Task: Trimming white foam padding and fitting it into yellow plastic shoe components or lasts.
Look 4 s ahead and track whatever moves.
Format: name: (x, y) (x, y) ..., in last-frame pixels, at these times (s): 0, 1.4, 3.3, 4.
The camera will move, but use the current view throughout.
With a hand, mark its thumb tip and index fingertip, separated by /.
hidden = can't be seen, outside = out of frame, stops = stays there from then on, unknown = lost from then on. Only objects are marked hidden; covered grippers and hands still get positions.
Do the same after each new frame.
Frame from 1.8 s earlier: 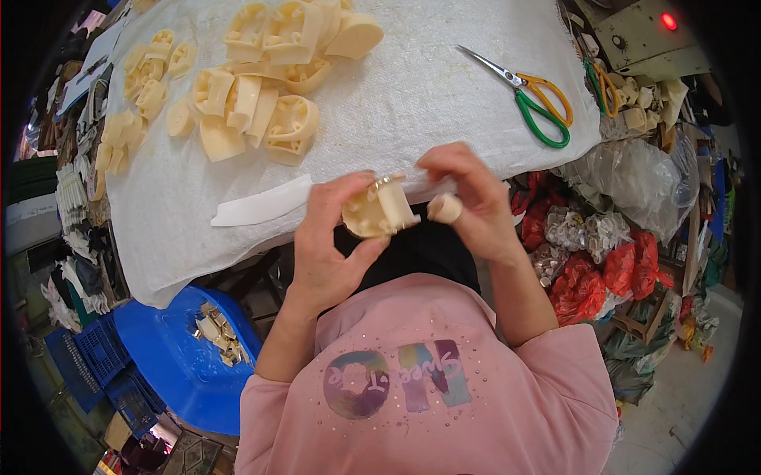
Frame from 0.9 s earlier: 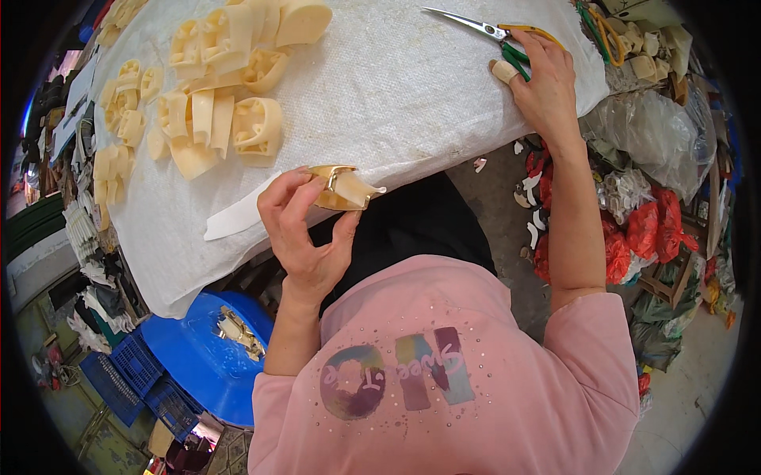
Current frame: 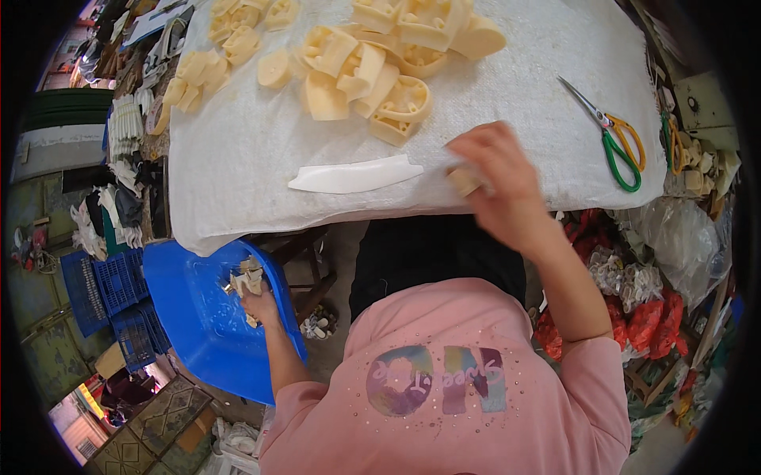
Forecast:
white-backed gold wrapping strip: (356, 177) (405, 160) (403, 189) (401, 205)
flanged yellow plastic heel: (390, 131) (442, 129) (494, 227) (468, 221)
short yellow plastic heel: (403, 102) (414, 115) (434, 120) (434, 120)
left hand: (262, 282)/(242, 282) (414, 164)/(413, 153) (395, 181)/(428, 156) (405, 191)/(448, 162)
right hand: (459, 178)/(454, 149) (463, 114)/(436, 78) (495, 235)/(530, 195) (480, 216)/(492, 207)

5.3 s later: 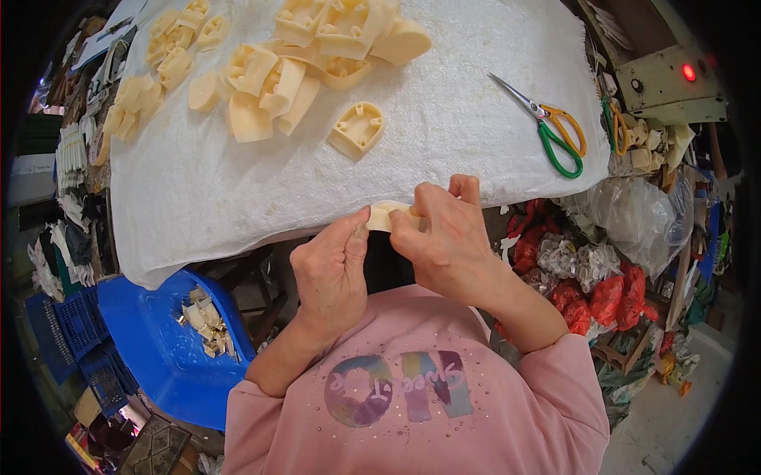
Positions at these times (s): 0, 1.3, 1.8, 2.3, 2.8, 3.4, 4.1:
white-backed gold wrapping strip: (383, 215) (389, 218) (394, 232) (397, 240) (379, 179) (411, 209) (414, 215)
flanged yellow plastic heel: (392, 218) (403, 225) (405, 239) (406, 248) (359, 206) (401, 233) (409, 232)
left hand: (357, 227)/(363, 210) (369, 239)/(364, 205) (390, 238)/(381, 227) (402, 244)/(385, 239) (360, 234)/(362, 230) (392, 258)/(387, 269) (406, 254)/(402, 260)
right hand: (417, 241)/(398, 229) (412, 235)/(400, 225) (414, 244)/(400, 228) (415, 249)/(400, 239) (409, 293)/(393, 242) (461, 213)/(440, 205) (455, 223)/(432, 216)

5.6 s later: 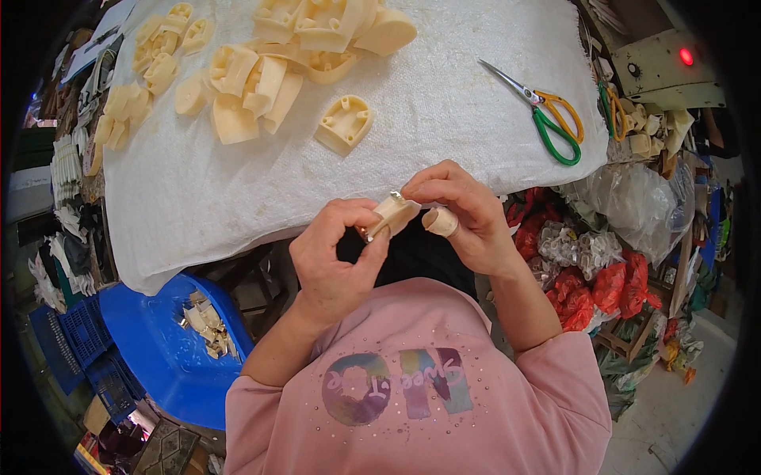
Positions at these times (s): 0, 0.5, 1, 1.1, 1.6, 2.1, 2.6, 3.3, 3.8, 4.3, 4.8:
white-backed gold wrapping strip: (394, 202) (402, 201) (398, 202) (396, 200) (401, 213) (405, 215) (411, 212) (380, 199) (373, 219) (386, 221) (374, 209)
flanged yellow plastic heel: (394, 215) (401, 215) (399, 215) (396, 216) (404, 234) (407, 233) (409, 237) (380, 233) (376, 247) (386, 252) (378, 237)
left hand: (377, 229)/(372, 221) (391, 229)/(384, 224) (386, 230)/(382, 227) (381, 227)/(376, 224) (396, 239)/(388, 230) (399, 239)/(394, 230) (394, 256)/(401, 257) (350, 212)/(380, 170) (359, 220)/(377, 189) (329, 209)/(369, 173) (356, 216)/(361, 181)
right hand: (419, 218)/(412, 195) (425, 204)/(427, 194) (416, 219)/(412, 200) (419, 222)/(412, 199) (427, 220)/(417, 204) (412, 219)/(417, 214) (426, 250)/(398, 192) (392, 260)/(400, 184) (380, 273)/(383, 202) (386, 200)/(362, 218) (385, 230)/(363, 198)

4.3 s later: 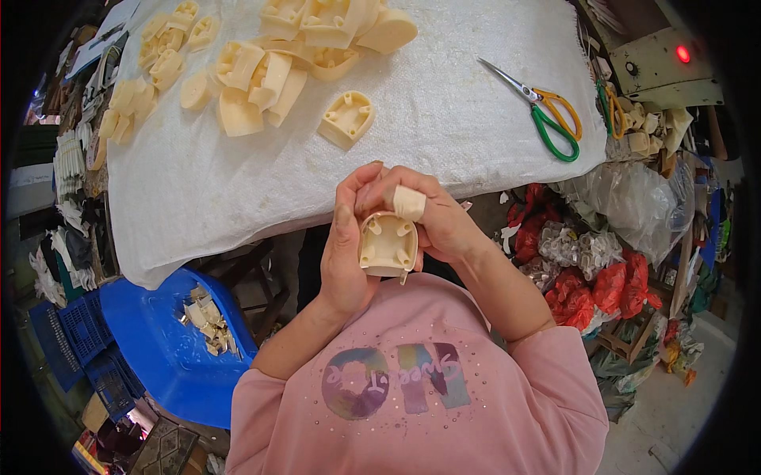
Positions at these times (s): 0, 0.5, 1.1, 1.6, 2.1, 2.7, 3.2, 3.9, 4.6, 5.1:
white-backed gold wrapping strip: (388, 213) (377, 201) (353, 198) (360, 193) (361, 187) (374, 185) (370, 178) (394, 196) (399, 189) (396, 169)
flanged yellow plastic heel: (388, 242) (380, 228) (368, 225) (371, 223) (376, 217) (379, 221) (377, 211) (392, 225) (400, 222) (391, 205)
left hand: (333, 198)/(371, 167) (358, 206)/(364, 174) (358, 198)/(358, 187) (333, 192)/(360, 186) (374, 244)/(353, 161) (344, 211)/(363, 161) (343, 198)/(352, 155) (394, 238)/(387, 187) (409, 228)/(386, 192) (398, 212)/(377, 177)
right hand: (388, 192)/(364, 210) (387, 221)/(366, 190) (385, 226)/(368, 190) (368, 247)/(359, 192) (401, 229)/(374, 185) (399, 198)/(371, 176) (398, 211)/(381, 168) (407, 181)/(396, 187) (414, 190)/(396, 179) (419, 186)/(396, 166)

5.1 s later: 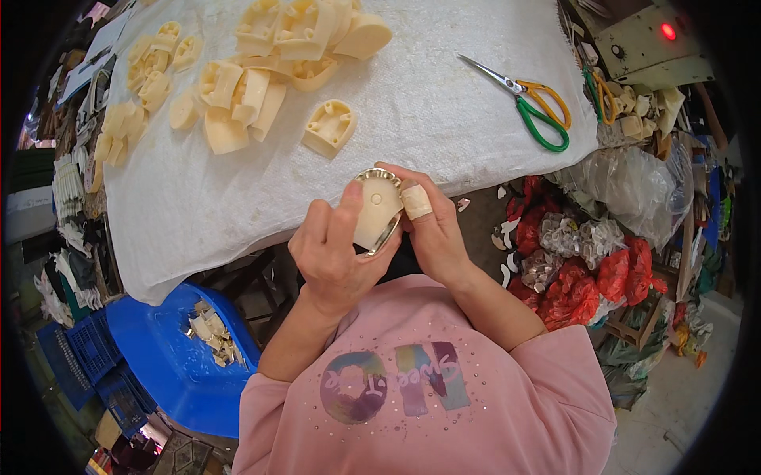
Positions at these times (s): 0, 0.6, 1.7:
flanged yellow plastic heel: (377, 210) (376, 209) (395, 211)
left hand: (386, 216)/(359, 184) (386, 212)/(350, 176) (359, 208)/(372, 186)
right hand: (403, 189)/(380, 171) (380, 213)/(381, 165) (410, 166)/(384, 194)

